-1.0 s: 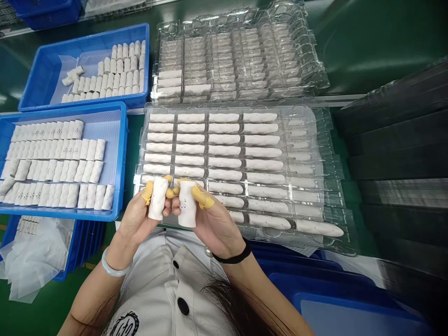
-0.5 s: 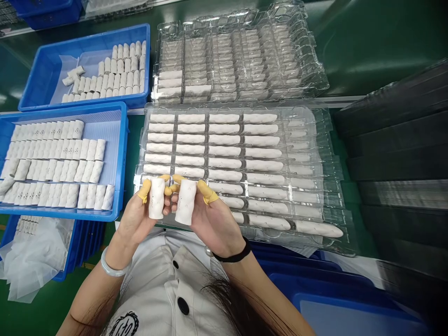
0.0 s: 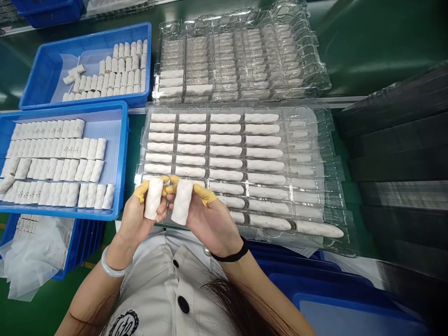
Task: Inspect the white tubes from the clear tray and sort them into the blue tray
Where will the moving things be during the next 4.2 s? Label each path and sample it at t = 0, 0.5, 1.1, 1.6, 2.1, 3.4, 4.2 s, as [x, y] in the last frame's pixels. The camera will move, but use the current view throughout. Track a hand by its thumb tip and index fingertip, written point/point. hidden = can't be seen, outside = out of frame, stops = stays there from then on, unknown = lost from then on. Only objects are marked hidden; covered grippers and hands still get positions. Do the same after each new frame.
white tube: [153, 199] [158, 197] [157, 198] [160, 199] [160, 197] [214, 205] hidden
white tube: [182, 202] [191, 203] [186, 199] [191, 202] [191, 197] [232, 208] [328, 208]
left hand: [149, 179]/[167, 189] [151, 177]/[169, 184] [148, 180]/[167, 177] [157, 180]/[168, 182] [152, 178]/[168, 182] unknown
right hand: [190, 183]/[172, 177] [193, 180]/[177, 185] [191, 183]/[180, 175] [188, 188]/[181, 186] [198, 178]/[181, 175] [191, 204]/[194, 189] [328, 210]/[310, 189]

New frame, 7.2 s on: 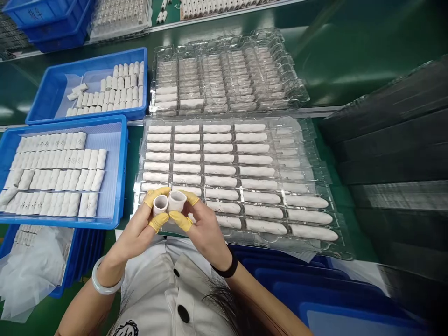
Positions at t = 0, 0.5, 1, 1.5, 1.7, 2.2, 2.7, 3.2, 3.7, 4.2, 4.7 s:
white tube: [176, 202] [181, 210] [179, 209] [178, 208] [178, 207] [181, 207] [184, 199] [183, 200] [181, 205] stops
left hand: [167, 214]/[171, 190] [164, 211]/[171, 189] [163, 212]/[167, 190] [164, 211]/[169, 190] [166, 211]/[170, 190] [152, 187]/[165, 193] [152, 192]/[164, 190] [151, 192]/[162, 189] [151, 191]/[164, 191] [149, 183]/[166, 197] [152, 184]/[163, 181]
right hand: [167, 210]/[168, 197] [175, 210]/[172, 194] [173, 210]/[168, 192] [174, 211]/[170, 190] [174, 210]/[170, 190] [183, 191]/[171, 193] [186, 188]/[174, 193] [182, 188]/[175, 190] [182, 192]/[174, 191] [193, 181]/[169, 188] [186, 188]/[167, 189]

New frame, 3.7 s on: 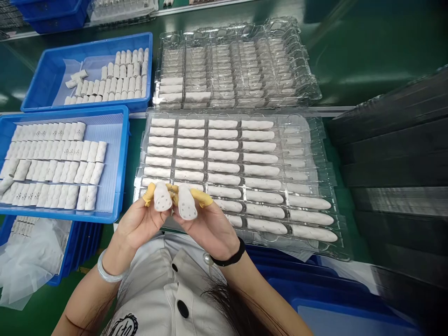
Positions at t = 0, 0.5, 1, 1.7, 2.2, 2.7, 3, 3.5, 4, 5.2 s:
white tube: [186, 203] [186, 202] [187, 204] [190, 206] [193, 207] [194, 208] [190, 206] [188, 204] [192, 209] [188, 210]
left hand: [152, 186]/[166, 186] [151, 178]/[169, 193] [155, 180]/[166, 177] [150, 180]/[169, 180] [154, 180]/[167, 179] [154, 181]/[169, 192] [150, 180]/[170, 184] [154, 180]/[168, 181] [150, 180]/[170, 189] [148, 178]/[166, 184]
right hand: [186, 188]/[177, 187] [198, 178]/[173, 184] [190, 185]/[170, 185] [192, 184]/[174, 181] [192, 188]/[178, 185] [206, 177]/[177, 182] [203, 177]/[176, 181] [195, 183]/[175, 180] [205, 180]/[179, 183] [197, 183]/[174, 181]

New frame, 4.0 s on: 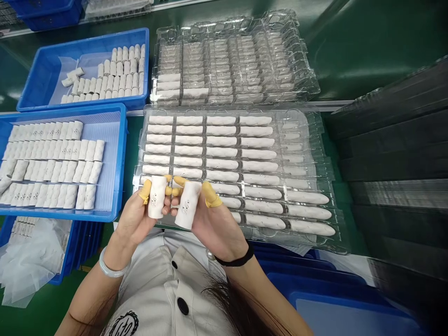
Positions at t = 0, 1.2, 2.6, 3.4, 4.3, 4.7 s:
white tube: [157, 197] [153, 197] [300, 179] hidden hidden [306, 182]
white tube: [188, 204] [186, 206] [346, 185] [306, 170] [302, 168] [302, 168]
white tube: [81, 196] [81, 196] [81, 196] hidden hidden [118, 187]
white tube: [90, 196] [90, 196] [90, 196] hidden [100, 193] [126, 188]
left hand: [149, 178]/[169, 187] [147, 176]/[165, 181] [142, 183]/[144, 176] [96, 177]/[97, 176] [103, 199]/[94, 190] [136, 193]/[127, 177]
right hand: [203, 177]/[177, 180] [195, 180]/[173, 179] [299, 186]/[296, 176] [292, 174]/[288, 160] [262, 173]/[263, 167] [175, 198]/[165, 189]

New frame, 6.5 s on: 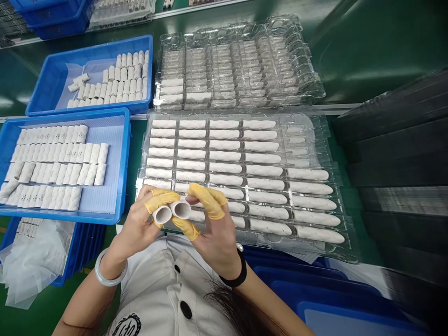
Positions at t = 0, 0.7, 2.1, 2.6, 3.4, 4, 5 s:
white tube: [162, 216] [164, 218] [162, 197] [163, 195] [162, 199] [159, 198] [158, 204]
white tube: [183, 210] [186, 214] [186, 199] [188, 199] [195, 208] [189, 205] [188, 212]
left hand: [171, 214]/[180, 202] [170, 215]/[183, 210] [151, 191]/[162, 188] [152, 191]/[163, 188] [156, 189]/[168, 189] [153, 182]/[172, 192] [161, 186]/[166, 206]
right hand: [178, 216]/[191, 187] [179, 217]/[197, 191] [185, 189]/[181, 192] [185, 189]/[182, 191] [189, 191]/[182, 193] [193, 187]/[179, 182] [188, 193]/[178, 195]

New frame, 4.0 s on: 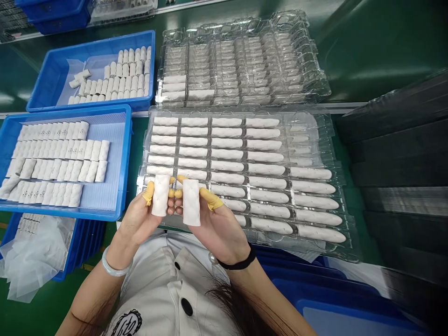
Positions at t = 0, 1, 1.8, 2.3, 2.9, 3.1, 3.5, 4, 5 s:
white tube: [160, 195] [160, 201] [157, 199] [156, 201] [154, 200] [154, 200] [158, 202] [155, 199] [223, 184]
white tube: [191, 203] [189, 209] [186, 207] [187, 207] [186, 206] [185, 206] [186, 206] [186, 204] [242, 189]
left hand: [154, 179]/[174, 190] [163, 183]/[167, 203] [149, 181]/[169, 189] [153, 181]/[167, 181] [151, 180]/[169, 186] [150, 179]/[170, 186] [156, 179]/[171, 188] [151, 179]/[169, 184] [170, 192]/[169, 180]
right hand: [195, 184]/[180, 180] [190, 190]/[180, 193] [188, 195]/[178, 181] [191, 191]/[183, 192] [198, 181]/[174, 179] [195, 185]/[177, 181] [190, 190]/[180, 185] [204, 177]/[179, 182] [227, 180]/[229, 168]

